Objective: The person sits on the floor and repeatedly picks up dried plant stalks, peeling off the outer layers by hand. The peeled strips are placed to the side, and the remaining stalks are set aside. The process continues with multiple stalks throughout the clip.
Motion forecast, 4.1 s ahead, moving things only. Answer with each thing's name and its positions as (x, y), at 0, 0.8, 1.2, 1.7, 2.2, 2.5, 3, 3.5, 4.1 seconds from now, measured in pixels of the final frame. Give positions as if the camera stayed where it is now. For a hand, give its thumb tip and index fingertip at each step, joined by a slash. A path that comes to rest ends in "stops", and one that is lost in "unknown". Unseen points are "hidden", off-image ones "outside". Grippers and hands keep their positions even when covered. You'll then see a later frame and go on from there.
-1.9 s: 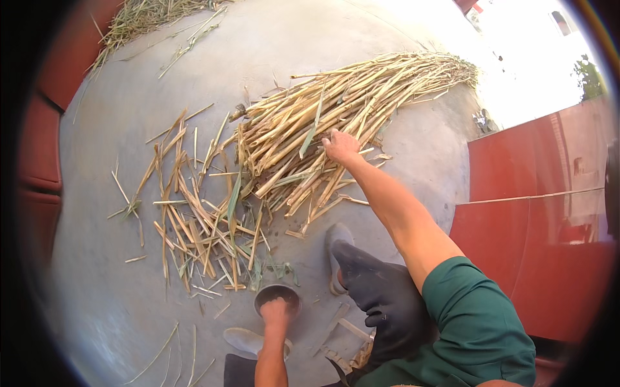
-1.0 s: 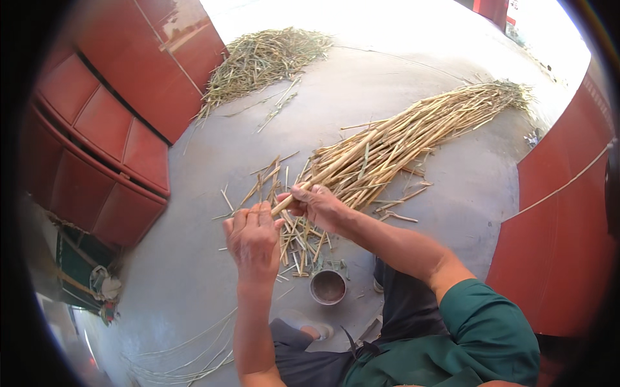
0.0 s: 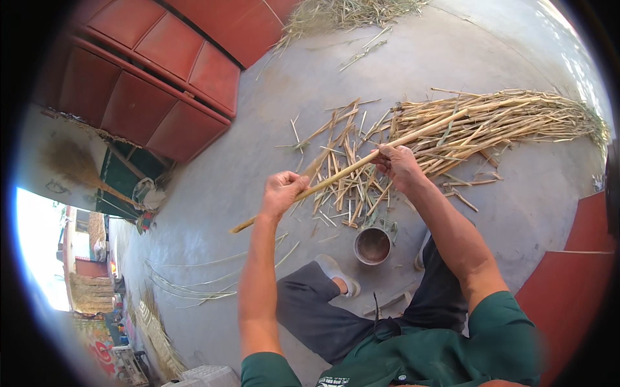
long stalk with green leaves: (383, 153) (379, 148) (365, 150) (355, 149) (358, 151) (353, 150) (329, 166) (346, 155) (335, 152)
left hand: (307, 180)/(306, 183) (322, 168)/(315, 171) (276, 174)/(272, 171) (331, 168)/(320, 165) (325, 147)/(311, 143) (305, 181)/(297, 182) (313, 184)/(307, 175) (345, 160)/(336, 154) (286, 188)/(280, 180)
right hand: (380, 146)/(377, 150) (360, 147)/(354, 154) (390, 129)/(386, 134) (377, 131)/(374, 139) (352, 147)/(349, 156) (370, 134)/(367, 140) (388, 130)/(381, 134) (364, 139)/(359, 145) (392, 121)/(390, 121)

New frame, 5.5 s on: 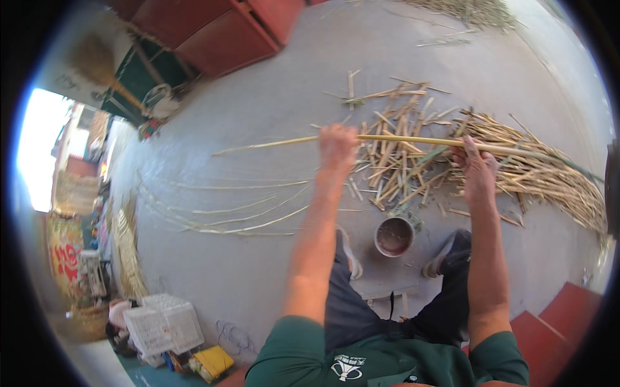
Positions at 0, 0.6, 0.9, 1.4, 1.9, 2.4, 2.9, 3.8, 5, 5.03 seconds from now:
long stalk with green leaves: (368, 137) (414, 151) (409, 151) (403, 146) (407, 154) (404, 156) (407, 159) (412, 153) (398, 153) (399, 152)
left hand: (358, 141)/(355, 139) (395, 162)/(390, 154) (389, 163)/(385, 155) (388, 156)/(382, 147) (385, 136)/(372, 123) (396, 165)/(392, 160) (397, 166)/(394, 168) (419, 161)/(415, 152) (377, 131)/(364, 124) (387, 136)/(376, 129)
right hand: (471, 140)/(465, 140) (453, 143)/(449, 139) (462, 140)/(457, 140) (459, 136)/(452, 141) (445, 141)/(439, 146) (451, 140)/(447, 141) (462, 144)/(459, 138) (430, 149)/(424, 148) (454, 142)/(448, 137) (451, 142)/(446, 137)

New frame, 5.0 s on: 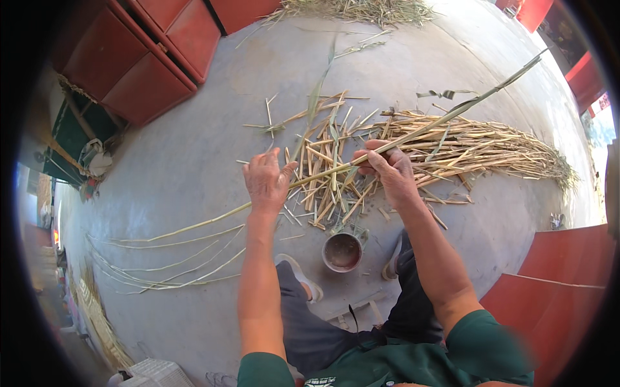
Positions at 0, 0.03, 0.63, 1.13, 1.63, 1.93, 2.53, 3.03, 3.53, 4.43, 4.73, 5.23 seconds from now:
long stalk with green leaves: (318, 176) (319, 175) (324, 174) (312, 181) (308, 187) (303, 188) (271, 186) (256, 187) (256, 211) (240, 223) stops
left hand: (293, 159)/(280, 155) (304, 162)/(292, 157) (321, 178)/(315, 177) (325, 182)/(320, 176) (313, 188)/(308, 185) (307, 187)/(303, 183) (276, 188)/(272, 187) (269, 183)/(264, 181) (278, 202)/(274, 200) (272, 207)/(268, 206) (272, 205)/(268, 203) (280, 205)/(276, 204)
right hand: (373, 151)/(367, 147) (371, 152)/(364, 148) (372, 146)/(370, 149) (374, 145)/(372, 145) (362, 162)/(354, 158) (361, 157)/(355, 154) (372, 169)/(374, 168) (355, 132)/(356, 124) (357, 146)/(355, 146) (414, 111)/(411, 120) (378, 131)/(392, 116) (345, 143)/(343, 143)

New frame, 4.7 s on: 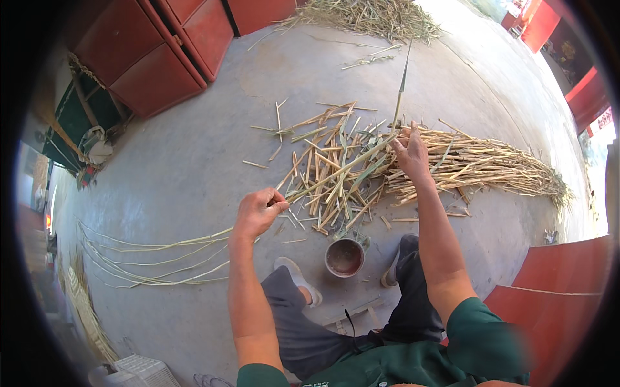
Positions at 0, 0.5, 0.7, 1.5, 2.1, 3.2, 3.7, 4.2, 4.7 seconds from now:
long stalk with green leaves: (252, 219) (254, 219) (250, 221) (232, 238) (175, 269) (203, 271) (186, 252) (186, 252) hidden
left hand: (284, 205)/(280, 203) (292, 206)/(288, 205) (290, 206)/(286, 204) (294, 204)/(290, 203) (268, 226)/(264, 225) (276, 260)/(279, 260) (227, 244)/(229, 242) (270, 240)/(268, 231) (282, 231)/(280, 223)
right hand: (388, 142)/(402, 129) (362, 150)/(358, 150) (380, 137)/(380, 145) (341, 175)/(334, 164) (338, 183)/(337, 181) (378, 226)/(378, 212) (340, 269)/(346, 263) (336, 259)/(334, 258) (422, 177)/(431, 174)

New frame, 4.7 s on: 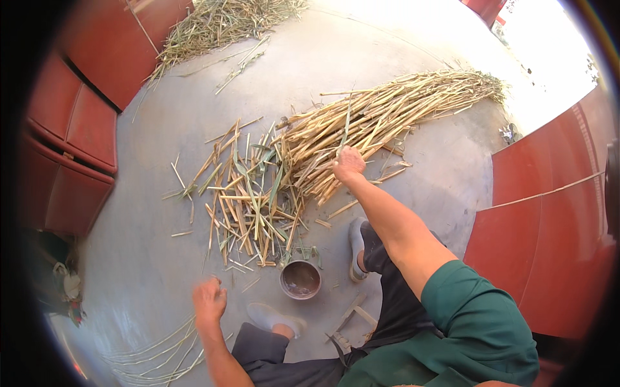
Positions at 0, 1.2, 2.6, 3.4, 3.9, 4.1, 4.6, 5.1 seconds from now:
long stalk with dry brown leaves: (378, 128) (301, 159) (265, 187) (268, 196) (246, 222) (250, 222) (249, 221) (246, 219)
left hand: (225, 292)/(219, 286) (215, 256)/(204, 249) (202, 270)/(199, 270) (194, 280)/(185, 281) (231, 254)/(225, 247) (231, 255)/(229, 251) (222, 251)/(222, 250) (216, 236)/(208, 234)
right hand: (334, 163)/(342, 154) (223, 226)/(224, 226) (307, 131)/(296, 135) (336, 119)/(330, 128) (269, 178)/(261, 187) (262, 190)/(253, 194) (274, 184)/(269, 182) (261, 195)/(254, 193)

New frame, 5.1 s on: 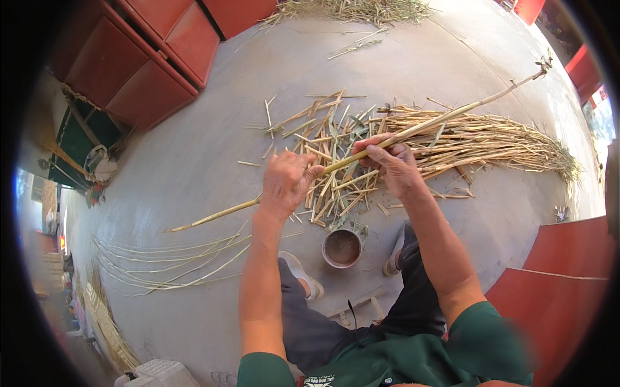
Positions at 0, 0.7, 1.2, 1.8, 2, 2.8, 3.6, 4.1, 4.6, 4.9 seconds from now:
long stalk with dry brown leaves: (349, 161) (364, 148) (341, 143) (339, 139) (344, 138) (312, 153) (316, 153) (317, 165) (317, 170) (309, 174)
left hand: (313, 164)/(305, 160) (305, 181)/(301, 177) (325, 169)/(315, 156) (275, 174)/(269, 168) (296, 165)/(292, 154) (293, 166)/(297, 162) (300, 176)/(294, 175) (299, 181)/(296, 183) (312, 183)/(304, 179) (293, 187)/(290, 185)
right hand: (372, 146)/(366, 143) (401, 126)/(393, 128) (348, 148)/(343, 152) (397, 115)/(388, 111) (362, 129)/(355, 125) (367, 137)/(360, 131) (366, 127)/(363, 137) (348, 134)/(344, 131) (337, 143)/(338, 147) (366, 128)/(364, 133)

